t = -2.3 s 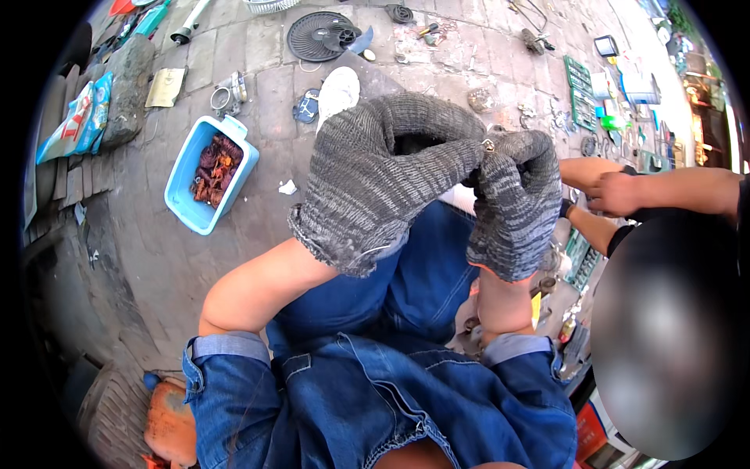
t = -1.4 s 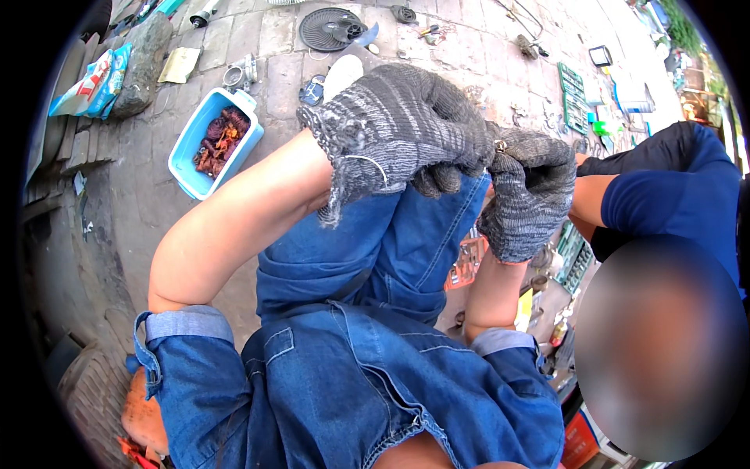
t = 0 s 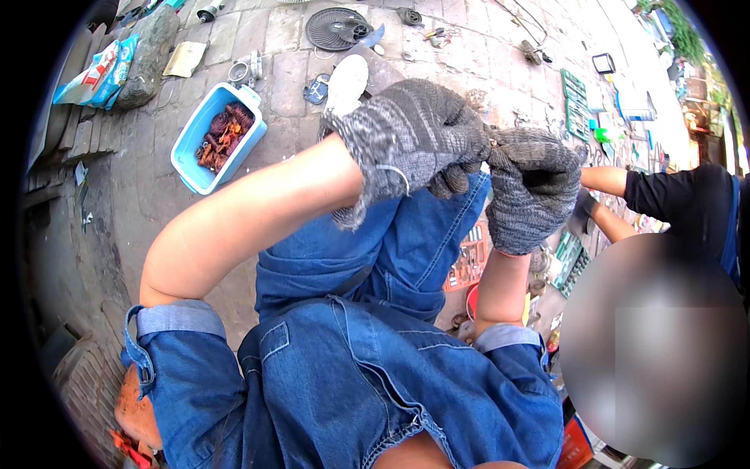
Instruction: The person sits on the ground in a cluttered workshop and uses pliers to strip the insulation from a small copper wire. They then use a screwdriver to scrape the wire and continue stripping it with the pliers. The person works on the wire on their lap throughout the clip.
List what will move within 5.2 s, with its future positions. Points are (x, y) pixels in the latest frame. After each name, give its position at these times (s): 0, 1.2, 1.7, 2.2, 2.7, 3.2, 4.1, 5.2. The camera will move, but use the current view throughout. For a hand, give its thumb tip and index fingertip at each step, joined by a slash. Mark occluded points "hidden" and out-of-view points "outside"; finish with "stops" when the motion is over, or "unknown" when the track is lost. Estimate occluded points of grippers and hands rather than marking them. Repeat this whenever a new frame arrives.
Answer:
small copper wire piece: (492, 143) (515, 160) (516, 160) (487, 136) hidden hidden (409, 247) (429, 166)
left hand: (493, 143)/(478, 156) (498, 168)/(491, 157) (509, 179)/(496, 170) (470, 136)/(458, 118) (449, 108)/(448, 117) (379, 172)/(377, 177) (404, 259)/(397, 250) (428, 178)/(425, 170)
right hand: (492, 158)/(516, 150) (504, 169)/(527, 175) (506, 168)/(536, 163) (504, 192)/(538, 190) (523, 164)/(534, 156) (411, 282)/(411, 267) (418, 258)/(432, 252) (476, 154)/(476, 151)

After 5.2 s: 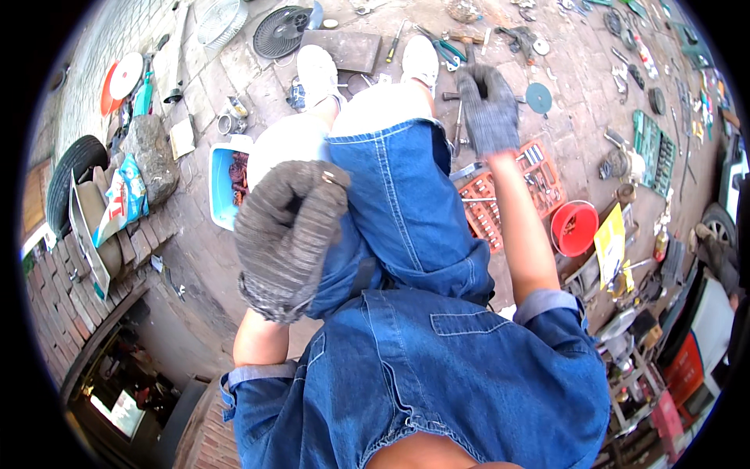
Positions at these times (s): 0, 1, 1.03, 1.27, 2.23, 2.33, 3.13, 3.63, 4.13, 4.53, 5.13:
green-handled needle-nose pliers: (443, 47) (514, 31) (526, 36) (568, 88) (470, 229) (467, 251) (475, 244) (484, 223) stops
small copper wire piece: (329, 177) (260, 121) (273, 122) (345, 144) (412, 185) (443, 230) (399, 193) (418, 169) (419, 167) (418, 172) (417, 176)
left hand: (333, 192)/(328, 183) (262, 132)/(271, 126) (278, 135)/(284, 130) (349, 168)/(352, 160) (414, 217)/(431, 191) (446, 257)/(451, 229) (385, 224)/(408, 202) (382, 221)/(405, 189) (384, 211)/(407, 194) (376, 228)/(405, 199) (379, 237)/(403, 207)
right hand: (460, 81)/(462, 77) (510, 71)/(506, 44) (521, 85)/(514, 45) (553, 156)/(516, 98) (524, 270)/(466, 221) (522, 289)/(448, 218) (480, 280)/(460, 222) (492, 251)/(484, 211) (490, 254)/(486, 222) (492, 249)/(488, 218) (493, 241)/(490, 214)

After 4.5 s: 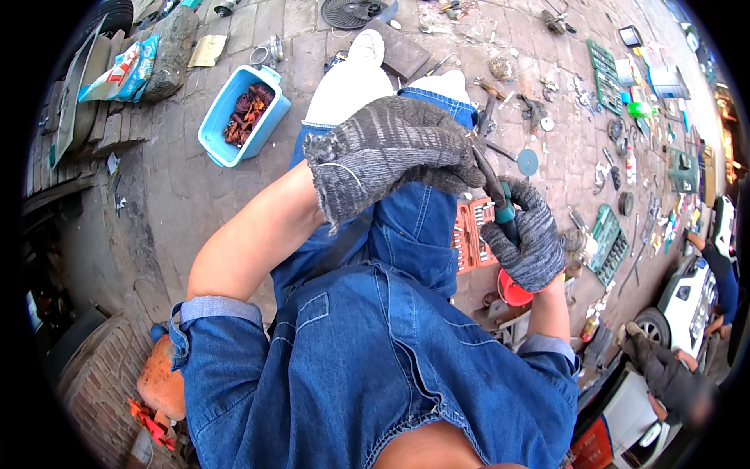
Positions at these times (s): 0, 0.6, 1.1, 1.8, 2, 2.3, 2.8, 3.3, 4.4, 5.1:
green-handled needle-nose pliers: (498, 198) (498, 196) (501, 205) (514, 205) (507, 199) (508, 198) (498, 213) (507, 201) (514, 196) (510, 195)
small copper wire piece: (470, 137) (468, 140) (473, 146) (471, 137) (475, 140) (472, 143) (472, 153) (465, 154) (469, 149) (462, 147)
left hand: (453, 143)/(468, 142) (452, 151)/(465, 146) (468, 151)/(469, 153) (454, 148)/(459, 148) (458, 153)/(460, 152) (459, 153)/(460, 154) (462, 166)/(461, 160) (458, 168)/(454, 165) (462, 160)/(465, 161) (456, 172)/(458, 173)
right hand: (487, 233)/(492, 206) (489, 227)/(494, 203) (489, 234)/(494, 214) (495, 231)/(506, 195) (494, 226)/(502, 201) (493, 224)/(500, 202) (479, 241)/(486, 218) (493, 232)/(499, 195) (502, 224)/(503, 190) (496, 221)/(508, 201)

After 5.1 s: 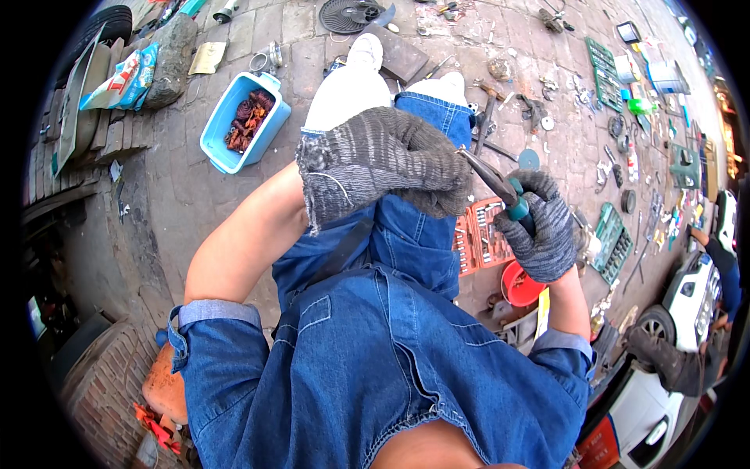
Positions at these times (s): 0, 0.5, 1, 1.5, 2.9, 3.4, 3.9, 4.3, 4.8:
green-handled needle-nose pliers: (510, 197) (492, 230) (475, 224) (329, 195) (288, 224) (294, 225) (319, 179) (336, 187) (337, 183)
small copper wire piece: (461, 150) (451, 168) (406, 118) hidden (277, 171) (292, 174) (348, 198) (377, 212) (375, 207)
left hand: (453, 175)/(456, 177) (441, 188)/(443, 169) (402, 141)/(395, 126) (332, 138)/(351, 145) (281, 193)/(303, 187) (296, 195)/(316, 192) (348, 214)/(356, 206) (358, 228)/(356, 208) (356, 224)/(352, 201)
right hand: (496, 223)/(508, 203) (497, 266)/(480, 243) (482, 252)/(457, 228) (421, 214)/(413, 204) (415, 247)/(411, 231) (405, 247)/(402, 236) (374, 231)/(383, 210) (382, 228)/(391, 207) (383, 223)/(391, 206)

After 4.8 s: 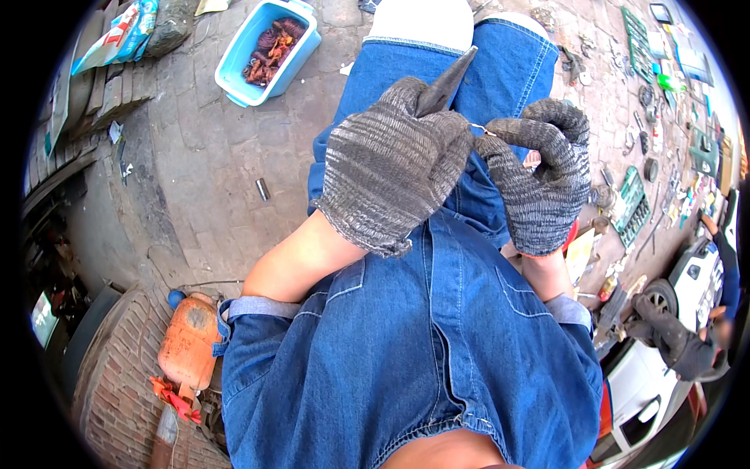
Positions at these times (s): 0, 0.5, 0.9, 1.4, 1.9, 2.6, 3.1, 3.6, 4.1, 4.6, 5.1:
green-handled needle-nose pliers: (435, 96) (438, 97) (439, 100) (457, 66) (477, 61) (501, 94) (489, 88) (497, 93) (501, 97) (507, 102) (506, 101)
small copper wire piece: (480, 128) (480, 127) (465, 133) hidden hidden (529, 142) (512, 141) (532, 152) (527, 148) (538, 156) hidden
left hand: (456, 145)/(452, 119) (459, 145)/(452, 121) (456, 153)/(447, 125) (469, 134)/(471, 116) (492, 124)/(496, 109) (521, 165)/(517, 144) (513, 156)/(507, 136) (524, 168)/(517, 146) (526, 173)/(517, 140) (521, 164)/(523, 135) (517, 177)/(520, 153)
right hand: (487, 148)/(502, 128) (490, 143)/(507, 127) (475, 148)/(480, 124) (514, 131)/(524, 121) (531, 127)/(533, 104) (542, 135)/(518, 121) (513, 143)/(514, 128) (529, 153)/(524, 131) (533, 163)/(537, 140) (538, 176)/(543, 147) (537, 188)/(545, 162)

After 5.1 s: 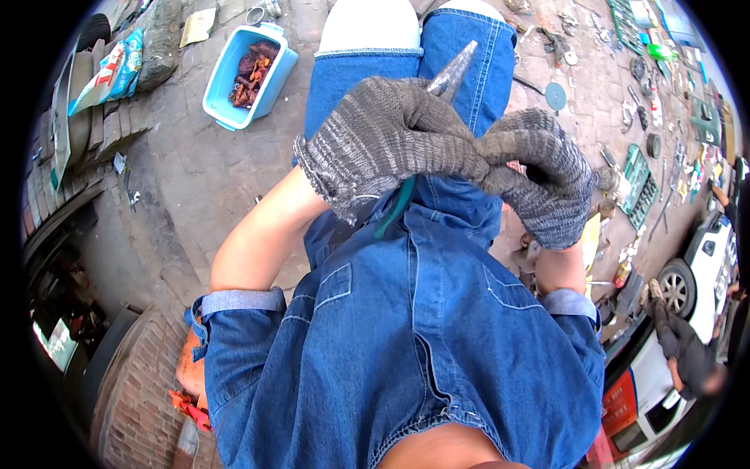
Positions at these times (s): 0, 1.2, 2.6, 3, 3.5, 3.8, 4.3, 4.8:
green-handled needle-nose pliers: (439, 91) (444, 117) (450, 154) (488, 166) (494, 161) (493, 165) (498, 152) (510, 135)
small copper wire piece: hidden (488, 162) (463, 106) (444, 95) (447, 112) (441, 115) (444, 101) (488, 63)
left hand: (462, 169)/(466, 143) (477, 189)/(481, 158) (453, 123)/(461, 104) (439, 133)/(439, 96) (437, 152)/(437, 121) (433, 150)/(430, 119) (438, 131)/(429, 106) (467, 85)/(463, 57)
right hand: (486, 177)/(486, 148) (491, 169)/(505, 150) (434, 191)/(420, 166) (469, 201)/(476, 148) (480, 194)/(481, 146) (480, 203)/(478, 170) (493, 175)/(494, 148) (485, 165)/(483, 143)

